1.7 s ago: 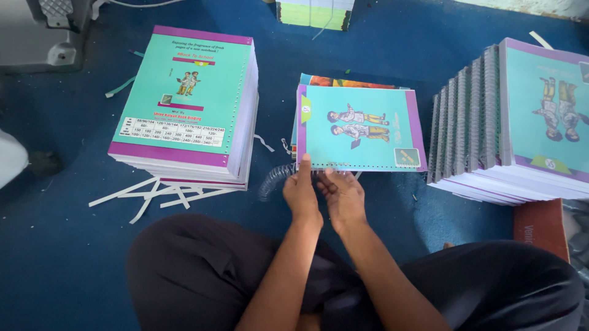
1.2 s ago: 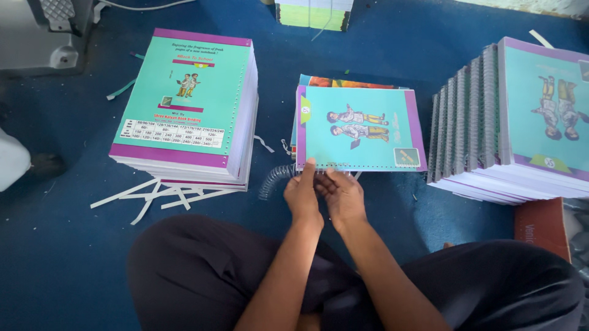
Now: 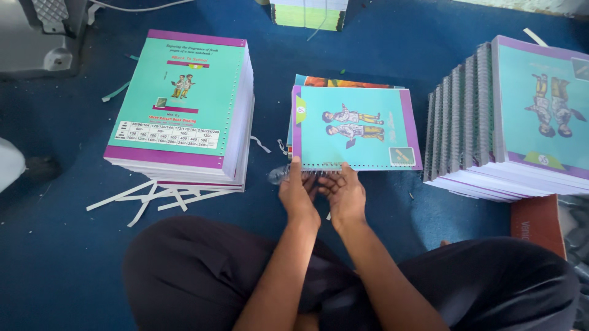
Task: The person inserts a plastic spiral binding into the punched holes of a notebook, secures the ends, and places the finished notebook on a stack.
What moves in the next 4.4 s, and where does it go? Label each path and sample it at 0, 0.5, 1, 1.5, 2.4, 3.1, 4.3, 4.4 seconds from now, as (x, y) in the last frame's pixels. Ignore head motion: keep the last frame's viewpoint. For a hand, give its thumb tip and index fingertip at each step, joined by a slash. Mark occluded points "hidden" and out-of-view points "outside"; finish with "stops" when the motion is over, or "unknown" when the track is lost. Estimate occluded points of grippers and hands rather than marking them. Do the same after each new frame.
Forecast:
left hand: (294, 161)/(302, 173) (301, 166)/(301, 161) (294, 163)/(294, 159) (303, 157)/(303, 170) (301, 166)/(307, 162) (308, 163)/(309, 169) (301, 155)/(309, 165) (296, 160)/(305, 162)
right hand: (347, 164)/(334, 166) (347, 163)/(334, 165) (342, 166)/(329, 168) (331, 171)/(334, 159) (334, 163)/(328, 168) (339, 162)/(329, 166) (334, 169)/(334, 161) (334, 168)/(336, 163)

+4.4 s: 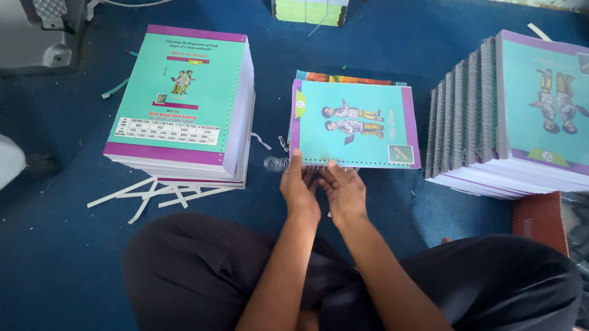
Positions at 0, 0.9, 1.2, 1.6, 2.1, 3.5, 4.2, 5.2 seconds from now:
left hand: (295, 157)/(304, 159) (304, 161)/(304, 163) (297, 156)/(303, 170) (303, 157)/(300, 170) (302, 157)/(307, 166) (308, 160)/(308, 167) stops
right hand: (333, 165)/(335, 160) (337, 161)/(330, 161) (332, 164)/(330, 163) (337, 163)/(328, 164) (342, 159)/(330, 165) (341, 163)/(336, 160) (336, 163)/(333, 164) (344, 172)/(338, 167)

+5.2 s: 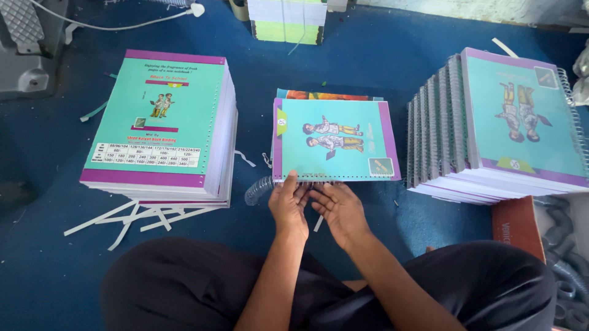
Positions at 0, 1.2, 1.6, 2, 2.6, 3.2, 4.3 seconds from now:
left hand: (292, 174)/(295, 174) (299, 172)/(305, 182) (294, 180)/(297, 179) (292, 177)/(290, 182) (292, 176)/(293, 177) (293, 173)/(292, 181) (297, 170)/(298, 175)
right hand: (329, 185)/(324, 181) (330, 180)/(328, 184) (330, 177)/(330, 185) (332, 181)/(324, 185) (336, 178)/(330, 184) (337, 175)/(324, 179) (339, 174)/(325, 182)

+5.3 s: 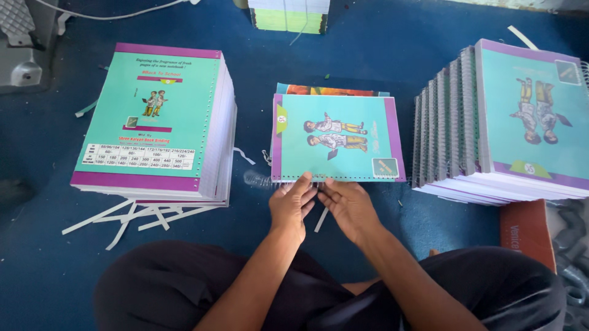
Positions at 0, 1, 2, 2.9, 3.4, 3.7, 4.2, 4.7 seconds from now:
left hand: (308, 175)/(305, 177) (290, 171)/(296, 175) (283, 175)/(283, 175) (287, 174)/(287, 171) (285, 168)/(292, 171) (289, 173)/(290, 171) (294, 170)/(295, 170) (303, 169)/(300, 180)
right hand: (331, 178)/(329, 175) (331, 175)/(327, 183) (330, 181)/(330, 176) (337, 175)/(331, 175) (331, 183)/(330, 175) (332, 175)/(329, 180) (330, 181)/(329, 177) (345, 176)/(329, 179)

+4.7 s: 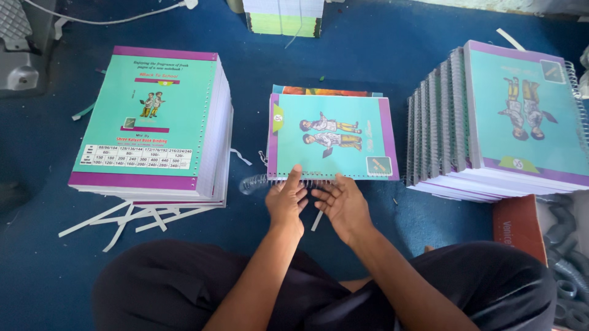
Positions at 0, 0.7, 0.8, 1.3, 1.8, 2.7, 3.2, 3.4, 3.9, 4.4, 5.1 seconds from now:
left hand: (299, 168)/(297, 179) (292, 166)/(293, 176) (290, 165)/(293, 177) (298, 168)/(296, 177) (277, 171)/(282, 169) (286, 173)/(287, 170) (291, 169)/(291, 164) (300, 170)/(299, 170) (299, 173)/(296, 166) (281, 172)/(286, 168) (290, 170)/(290, 166)
right hand: (341, 175)/(326, 179) (328, 180)/(329, 171) (329, 178)/(328, 176) (325, 179)/(324, 171) (326, 174)/(324, 183) (342, 173)/(328, 174) (346, 165)/(332, 185) (348, 168)/(333, 178) (338, 168)/(328, 179) (326, 177)/(328, 177) (325, 171)/(322, 176)

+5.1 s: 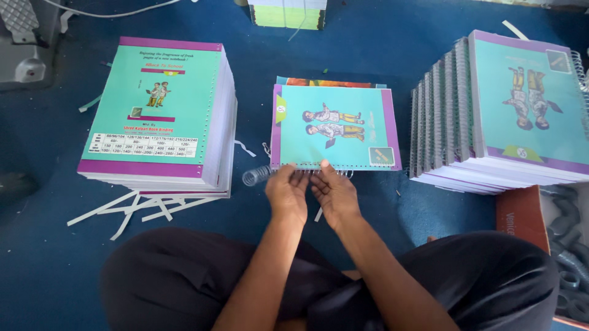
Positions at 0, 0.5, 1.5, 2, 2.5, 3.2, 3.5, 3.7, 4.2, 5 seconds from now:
right hand: (325, 163)/(322, 168) (334, 164)/(325, 166) (332, 168)/(333, 158) (340, 157)/(331, 163) (331, 162)/(331, 165) (335, 156)/(329, 171) (354, 162)/(339, 160) (356, 158)/(339, 164) (344, 163)/(336, 160) (348, 152)/(334, 164)

